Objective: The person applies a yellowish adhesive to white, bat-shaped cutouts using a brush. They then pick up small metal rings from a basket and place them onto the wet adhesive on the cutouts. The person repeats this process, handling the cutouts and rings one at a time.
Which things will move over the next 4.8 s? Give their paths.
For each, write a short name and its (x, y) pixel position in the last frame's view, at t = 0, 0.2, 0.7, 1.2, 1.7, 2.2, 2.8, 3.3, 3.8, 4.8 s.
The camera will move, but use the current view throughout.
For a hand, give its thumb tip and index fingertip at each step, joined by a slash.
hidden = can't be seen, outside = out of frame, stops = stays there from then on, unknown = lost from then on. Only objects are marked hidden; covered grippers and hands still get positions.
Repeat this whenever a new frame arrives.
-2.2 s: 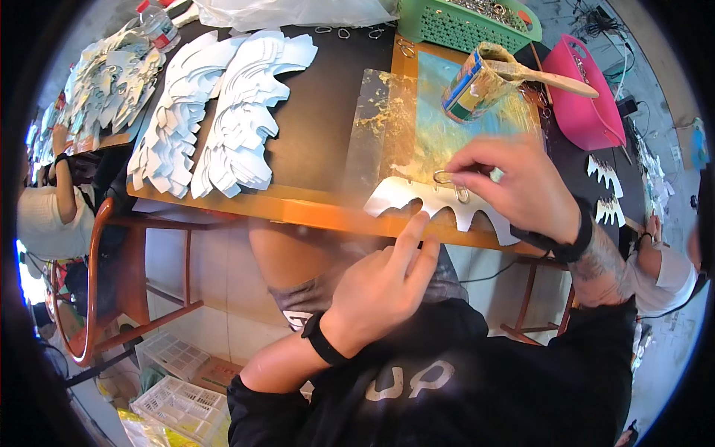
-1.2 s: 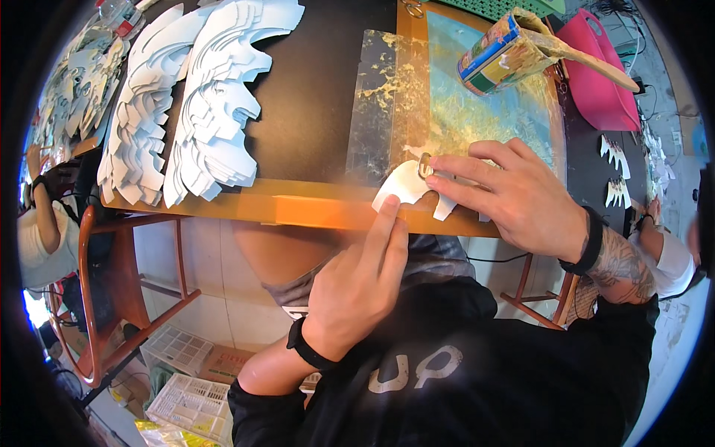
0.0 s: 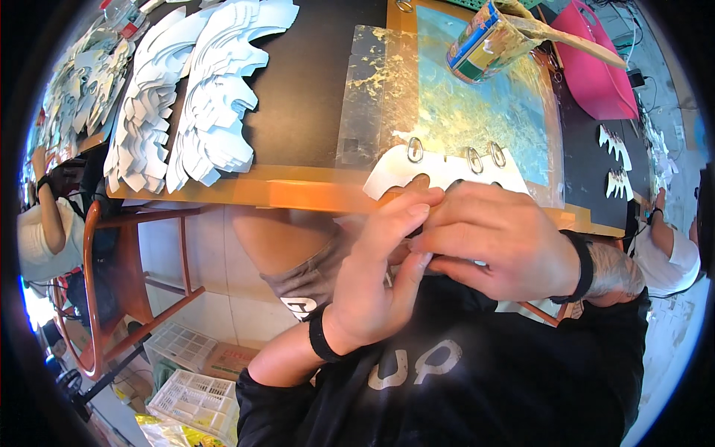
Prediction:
white bat-shaped cutout: (445, 171) (445, 171) (442, 174) (441, 176) (440, 177) (439, 179) (433, 183) (433, 185) (441, 178) (459, 176)
left hand: (424, 250)/(421, 208) (442, 267)/(441, 227) (459, 268)/(457, 229) (454, 266)/(459, 226) (449, 265)/(457, 226) (445, 264)/(457, 228) (434, 268)/(452, 233) (434, 270)/(451, 236) (418, 245)/(401, 203) (349, 224)/(349, 223)
right hand: (437, 267)/(430, 250) (462, 254)/(456, 244) (463, 156)/(460, 147) (453, 155)/(455, 145) (452, 149)/(455, 141) (493, 182)/(459, 156) (490, 192)/(455, 168) (494, 192)/(457, 167) (495, 236)/(485, 178) (581, 116)/(593, 120)

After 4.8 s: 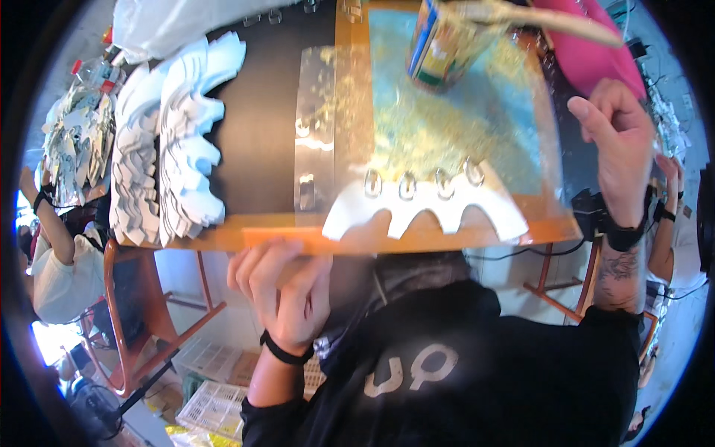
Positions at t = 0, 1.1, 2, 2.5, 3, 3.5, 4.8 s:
white bat-shaped cutout: (426, 202) (426, 202) (426, 202) (405, 204) (396, 202) (393, 199) (406, 205)
wooden glue brush: (536, 18) outside (456, 110) (418, 199) (436, 224) (422, 222) (435, 226)
left hand: (321, 261)/(316, 263) (357, 270)/(339, 260) (354, 283)/(341, 268) (390, 273)/(364, 242) (385, 277)/(360, 247) stops
right hand: (571, 111)/(586, 113) outside unknown

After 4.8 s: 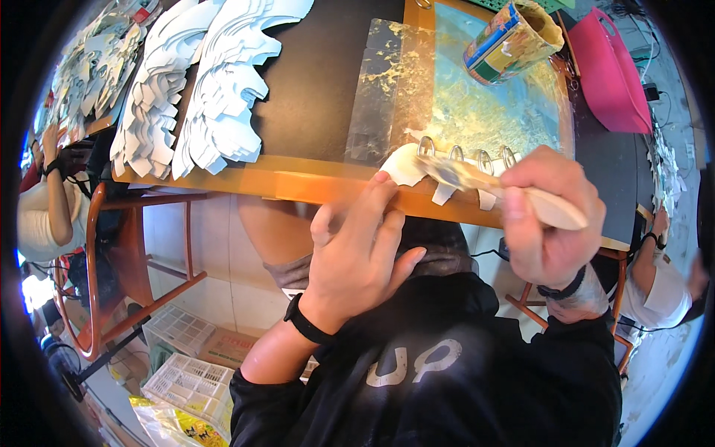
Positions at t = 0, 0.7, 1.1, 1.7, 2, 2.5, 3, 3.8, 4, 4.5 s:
wooden glue brush: (498, 189) (499, 194) (518, 197) (530, 198) (526, 193) (503, 194) (523, 187) (548, 197) (544, 206) (630, 177)
left hand: (412, 249)/(394, 214) (412, 249)/(396, 213) (410, 248)/(396, 213) (403, 245)/(394, 215) stops
right hand: (506, 192)/(509, 189) (504, 190)/(504, 181) (512, 191)/(518, 182) (528, 200)/(532, 188) (526, 194)/(532, 189) (508, 204)/(512, 191) (520, 196)/(527, 185) (549, 195)/(551, 193) (545, 203)/(549, 198) (662, 196)/(653, 182)

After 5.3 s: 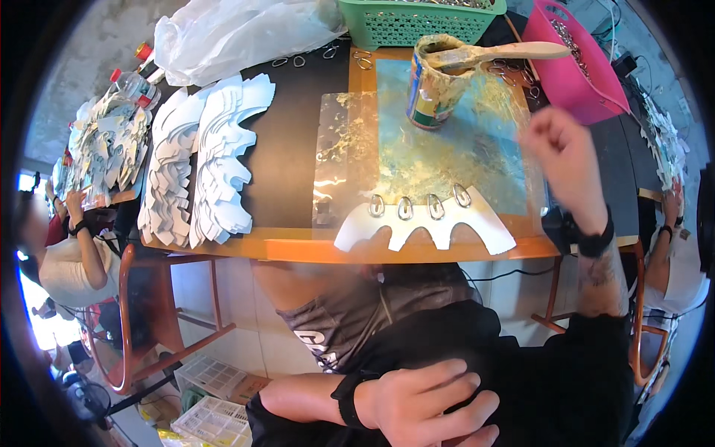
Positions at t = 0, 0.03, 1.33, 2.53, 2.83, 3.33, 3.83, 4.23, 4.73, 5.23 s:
white bat-shaped cutout: hidden hidden hidden (222, 141) (224, 140) (286, 141) (453, 181) (440, 197) stops
wooden glue brush: (497, 53) (497, 53) (497, 53) (497, 53) (497, 53) (497, 53) (497, 53) (497, 53) (622, 17) (484, 58)
left hand: (477, 442)/(477, 431) (480, 439)/(482, 427) (305, 279)/(306, 278) (201, 161)/(199, 160) (210, 171)/(201, 166) (240, 191)/(241, 179) (364, 202)/(383, 183) (401, 114)/(373, 57) (428, 115)/(414, 54) (420, 125)/(415, 58)
right hand: (512, 140)/(527, 144) (509, 162)/(528, 167) (659, 164)/(659, 168) (598, 195)/(605, 206) (589, 180)/(599, 191) (539, 203)/(562, 175) (525, 190)/(507, 167) (540, 99)/(535, 55) unknown

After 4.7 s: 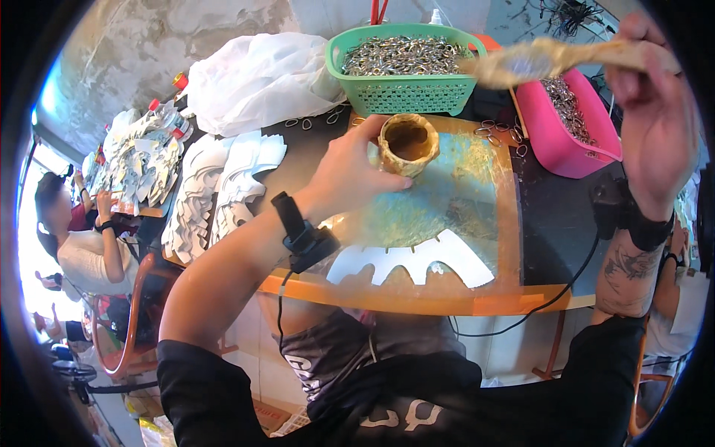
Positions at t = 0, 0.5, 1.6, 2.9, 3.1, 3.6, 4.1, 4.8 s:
white bat-shaped cutout: (411, 257) (411, 257) (411, 257) (396, 264) stops
wooden glue brush: (575, 57) (429, 139) (525, 130) (361, 264) (387, 255) (367, 254) (394, 254) (387, 264)
glue-crusted adhesive can: (407, 149) (401, 161) (371, 160) stops
left hand: (403, 184)/(396, 126) (394, 194)/(394, 132) (340, 263)/(333, 236) (400, 341)/(395, 295) (403, 342)/(397, 296) (404, 341)/(399, 295) (403, 338)/(399, 294) (402, 332)/(397, 291)
right hand: (652, 60)/(624, 24) (427, 138)/(429, 128) (593, 133)/(565, 124) (366, 256)/(370, 254) (393, 237)/(401, 235) (374, 248)/(379, 246) (404, 245)/(408, 243) (400, 252)/(404, 254)

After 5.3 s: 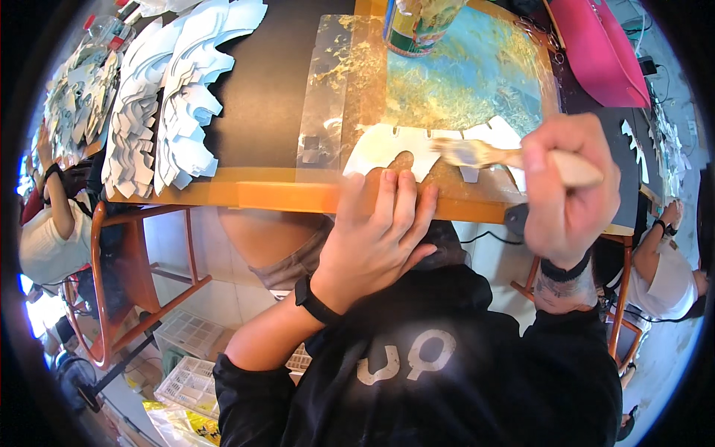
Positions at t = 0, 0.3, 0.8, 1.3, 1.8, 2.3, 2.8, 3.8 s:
white bat-shaped cutout: (434, 149) (436, 148) (445, 150) (449, 145) (447, 146) stops
wooden glue brush: (514, 160) (521, 144) outside outside (601, 11) (564, 149) (513, 148) (541, 145)
right hand: (524, 150)/(524, 150) (540, 139)/(541, 133) unknown

